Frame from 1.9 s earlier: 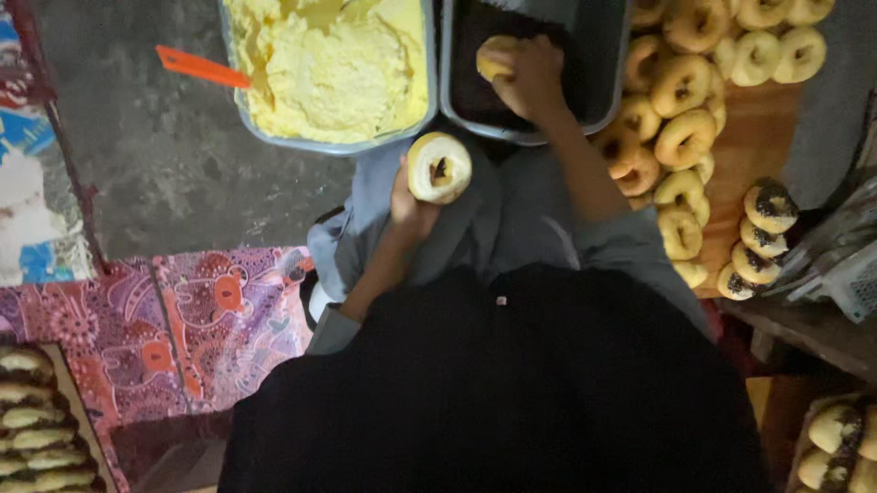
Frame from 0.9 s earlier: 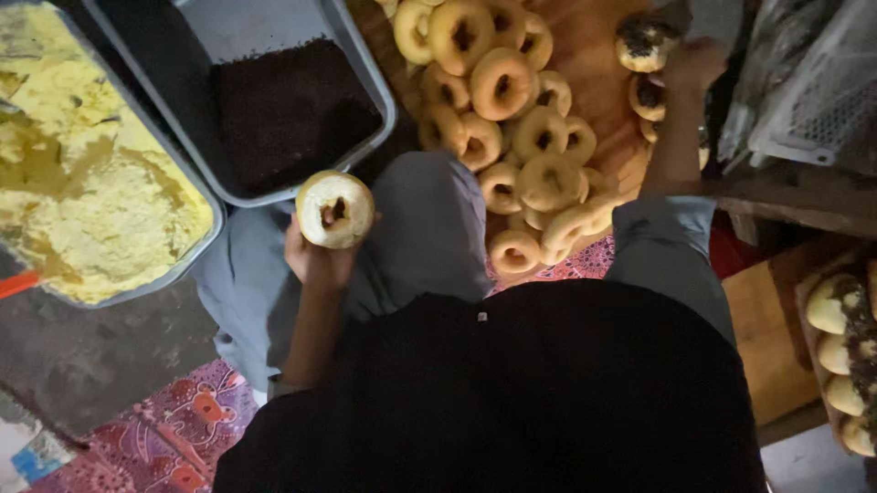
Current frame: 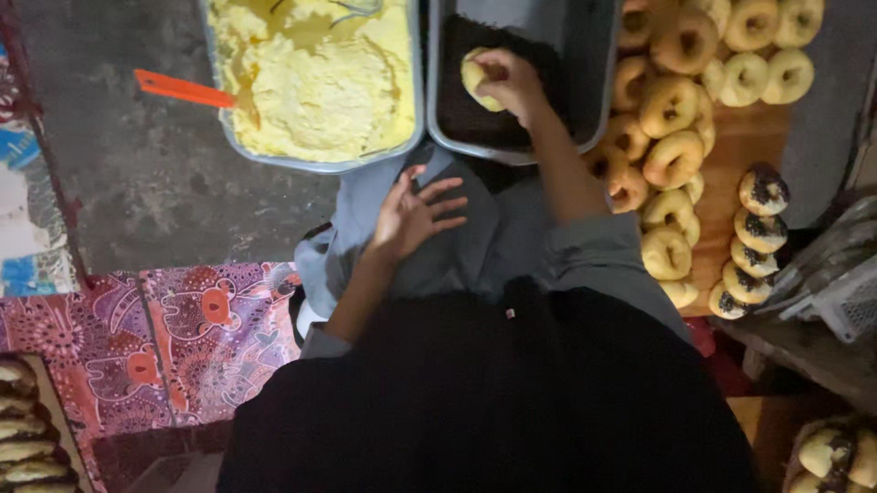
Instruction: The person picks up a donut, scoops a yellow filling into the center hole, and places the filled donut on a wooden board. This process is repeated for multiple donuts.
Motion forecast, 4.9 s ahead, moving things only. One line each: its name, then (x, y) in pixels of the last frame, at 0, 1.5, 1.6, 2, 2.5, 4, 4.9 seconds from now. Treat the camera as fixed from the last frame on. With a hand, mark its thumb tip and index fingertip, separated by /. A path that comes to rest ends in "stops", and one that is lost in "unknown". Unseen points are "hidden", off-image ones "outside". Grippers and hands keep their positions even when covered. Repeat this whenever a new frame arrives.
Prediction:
ring donut: (484, 78) (756, 192) (754, 194) (774, 171) stops
ring donut: (787, 75) hidden hidden hidden hidden (300, 107) (262, 184)
ring donut: (741, 78) hidden hidden hidden hidden (327, 184) (324, 187)
left hand: (402, 173)/(426, 167) (378, 141)/(419, 143) (378, 141)/(420, 142) (378, 140)/(418, 142) (382, 142)/(425, 137) (262, 202)/(293, 181) (258, 196)/(287, 170)
right hand: (488, 75)/(488, 50) (723, 215)/(766, 206) (716, 215)/(762, 204) (711, 207)/(768, 190) (684, 85)/(725, 74) (309, 127)/(295, 105) (307, 187)/(283, 172)

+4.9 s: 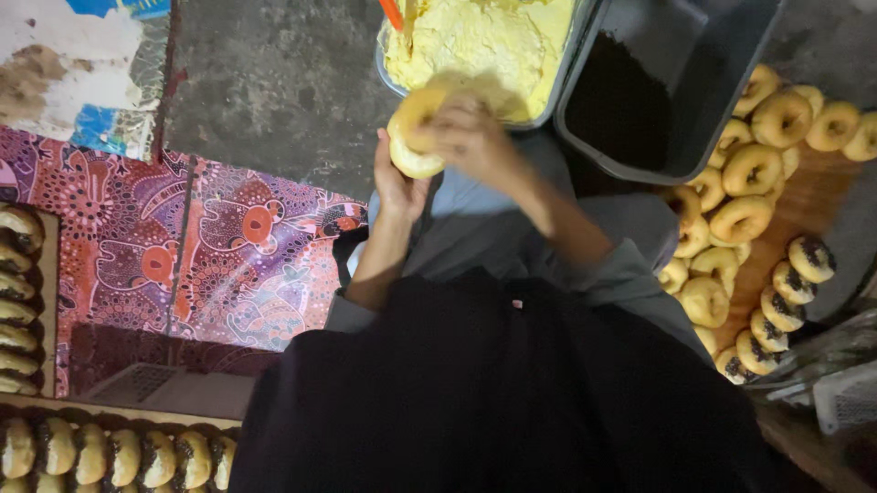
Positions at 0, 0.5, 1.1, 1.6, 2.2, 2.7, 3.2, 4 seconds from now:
ring donut: (425, 118) (464, 113) (423, 138) (555, 123) (668, 141) (818, 256) (834, 249) (842, 258)
ring donut: (414, 153) (416, 149) (413, 162) (488, 153) (525, 176) (534, 168) (552, 182) (626, 129)
left hand: (377, 135)/(411, 121) (375, 136)/(412, 123) (383, 136)/(417, 124) (449, 135)/(484, 128) (490, 155)/(513, 153) (502, 139)/(532, 142) (528, 148)/(555, 161) (559, 161)/(580, 172)
right hand: (437, 140)/(428, 117) (448, 156)/(438, 131) (442, 156)/(436, 132) (571, 137)/(571, 101) (693, 152)/(689, 125) (851, 273)/(860, 267) (857, 244)/outside (611, 137)/(616, 113)

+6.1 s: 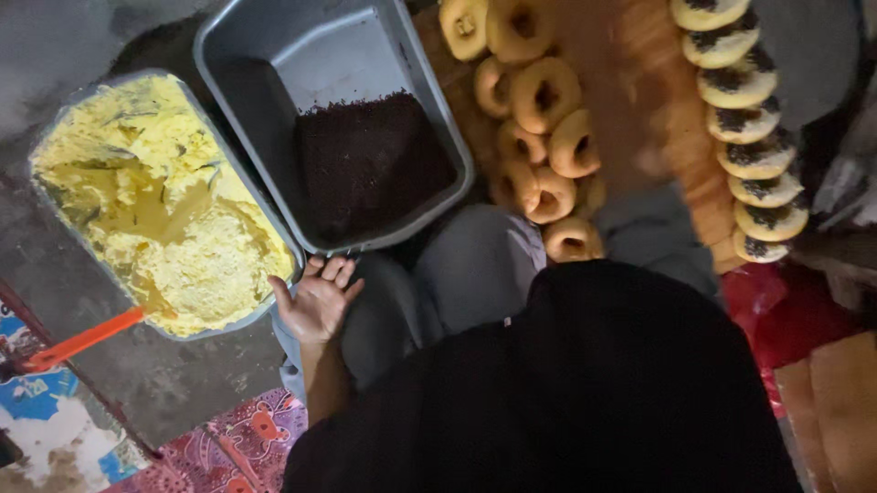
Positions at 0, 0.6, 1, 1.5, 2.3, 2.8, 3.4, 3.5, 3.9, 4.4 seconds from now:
ring donut: hidden (244, 421) (146, 343) (149, 445) (138, 432) (147, 438) (168, 445) (166, 431) (199, 410) (335, 189)
ring donut: hidden (296, 347) (256, 359) (271, 334) (256, 332) (252, 336) (267, 318) (274, 309) (302, 302) (366, 277)
left hand: (264, 278)/(317, 260) (264, 335)/(287, 300) (216, 378)/(237, 346) (224, 356)/(238, 322) (209, 368)/(221, 332) (199, 375)/(216, 337) (223, 375)/(234, 331) (227, 371)/(239, 328) (249, 349)/(270, 311) (315, 307)/(340, 277)
right hand: (487, 74)/(492, 32) (307, 366)/(304, 344) (214, 304)/(180, 299) (241, 369)/(206, 374) (231, 362)/(192, 365) (241, 372)/(191, 373) (251, 368)/(208, 366) (248, 362)/(206, 357) (276, 346)/(230, 337) (366, 159)/(353, 138)

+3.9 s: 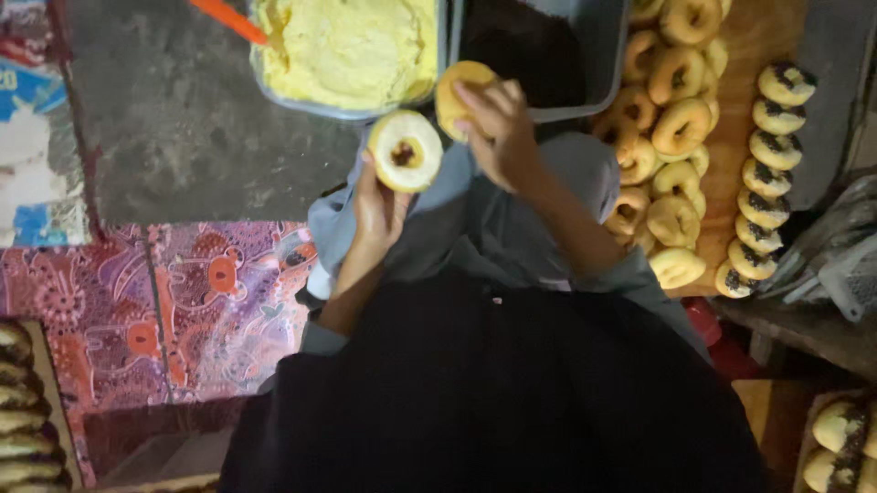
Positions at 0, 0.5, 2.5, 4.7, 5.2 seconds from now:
ring donut: (466, 99) (503, 65) (798, 44) hidden hidden
ring donut: (406, 151) (451, 167) (529, 100) hidden hidden
left hand: (364, 152)/(393, 133) (417, 160)/(447, 148) (471, 117)/(497, 127) (434, 80)/(472, 112) (432, 82)/(468, 115)
right hand: (444, 138)/(440, 92) (515, 68)/(510, 47) (547, 104)/(542, 95) unknown

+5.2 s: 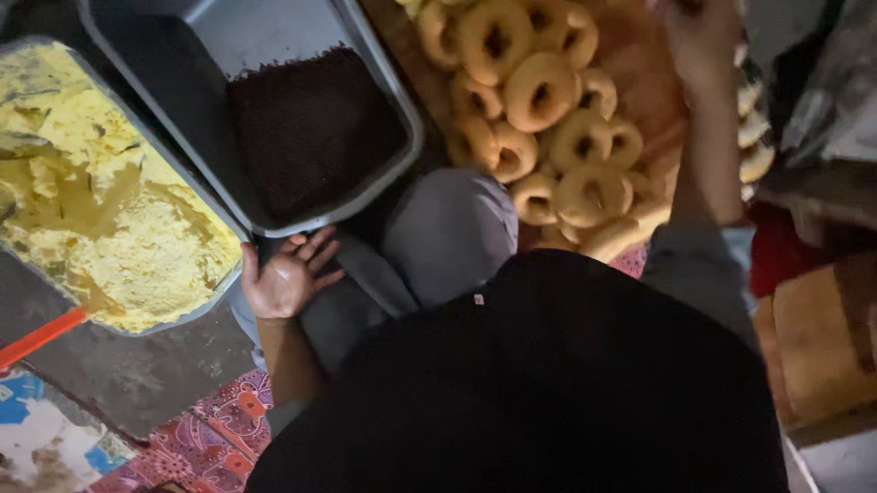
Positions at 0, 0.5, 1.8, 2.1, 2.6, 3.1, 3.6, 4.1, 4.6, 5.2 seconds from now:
plain ring donut: (592, 194) (592, 194) (569, 256) (482, 239) (474, 321) (474, 321) (476, 274) (546, 202) (536, 158) (536, 158)
plain ring donut: hidden (621, 256) (621, 256) (621, 256) (567, 258) (574, 258) (582, 305) stops
ring donut: hidden hidden hidden hidden hidden (620, 202) (620, 202) (620, 202) (620, 202) (640, 206)
ring donut: hidden (647, 218) (647, 218) (647, 218) (647, 218) (647, 218) (647, 218) (647, 218) (647, 218) (691, 214)
left hand: (242, 248)/(302, 240) (248, 272)/(300, 250) (263, 291)/(304, 271) (261, 293)/(300, 274) (265, 296)/(301, 276) (270, 295)/(305, 276) stops
right hand: (664, 40)/(674, 18) (674, 224)/(700, 205) (566, 204)/(607, 179) (490, 176)/(528, 136) (558, 209)/(601, 172) (547, 218)/(582, 190) (485, 222)/(494, 193) (572, 186)/(588, 167) (615, 172)/(680, 167) (647, 194)/(723, 196)

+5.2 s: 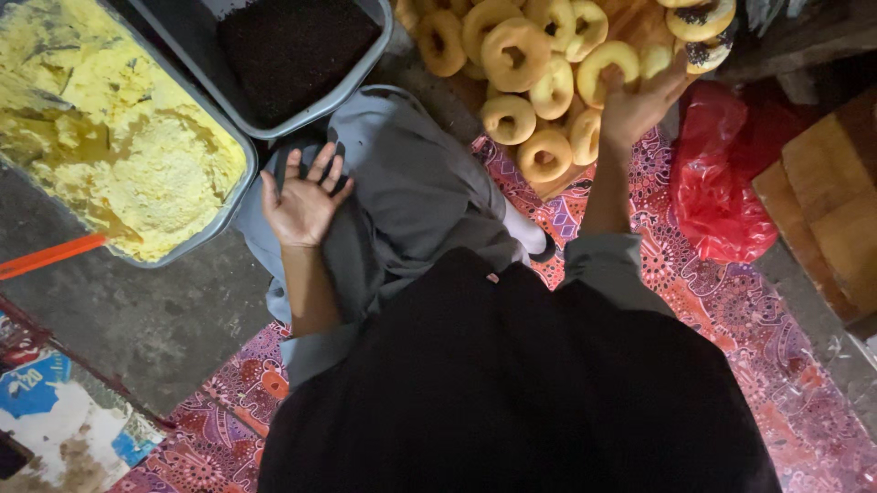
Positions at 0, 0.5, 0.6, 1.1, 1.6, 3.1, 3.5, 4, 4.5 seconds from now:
ring donut: (608, 73) (396, 154) (340, 198) (228, 279) (201, 277) (195, 260) (184, 227) (202, 206) (237, 189)
ring donut: (656, 64) (431, 129) (371, 178) (175, 305) (66, 206) (122, 295) (138, 273) (169, 240) (176, 122)
left hand: (261, 174)/(296, 154) (323, 209)/(330, 169) (331, 206)/(328, 178) (195, 293)/(209, 262) (168, 301)/(185, 281) (157, 274)/(167, 237) (169, 244)/(170, 211) (196, 228)/(212, 194) (213, 215)/(230, 181)
right hand: (615, 70)/(686, 51) (436, 154)/(464, 119) (383, 184)/(400, 153) (230, 288)/(199, 274) (136, 205)/(104, 197) (197, 258)/(144, 259) (215, 245)/(197, 228) (227, 222)/(197, 203) (225, 102)/(200, 86)

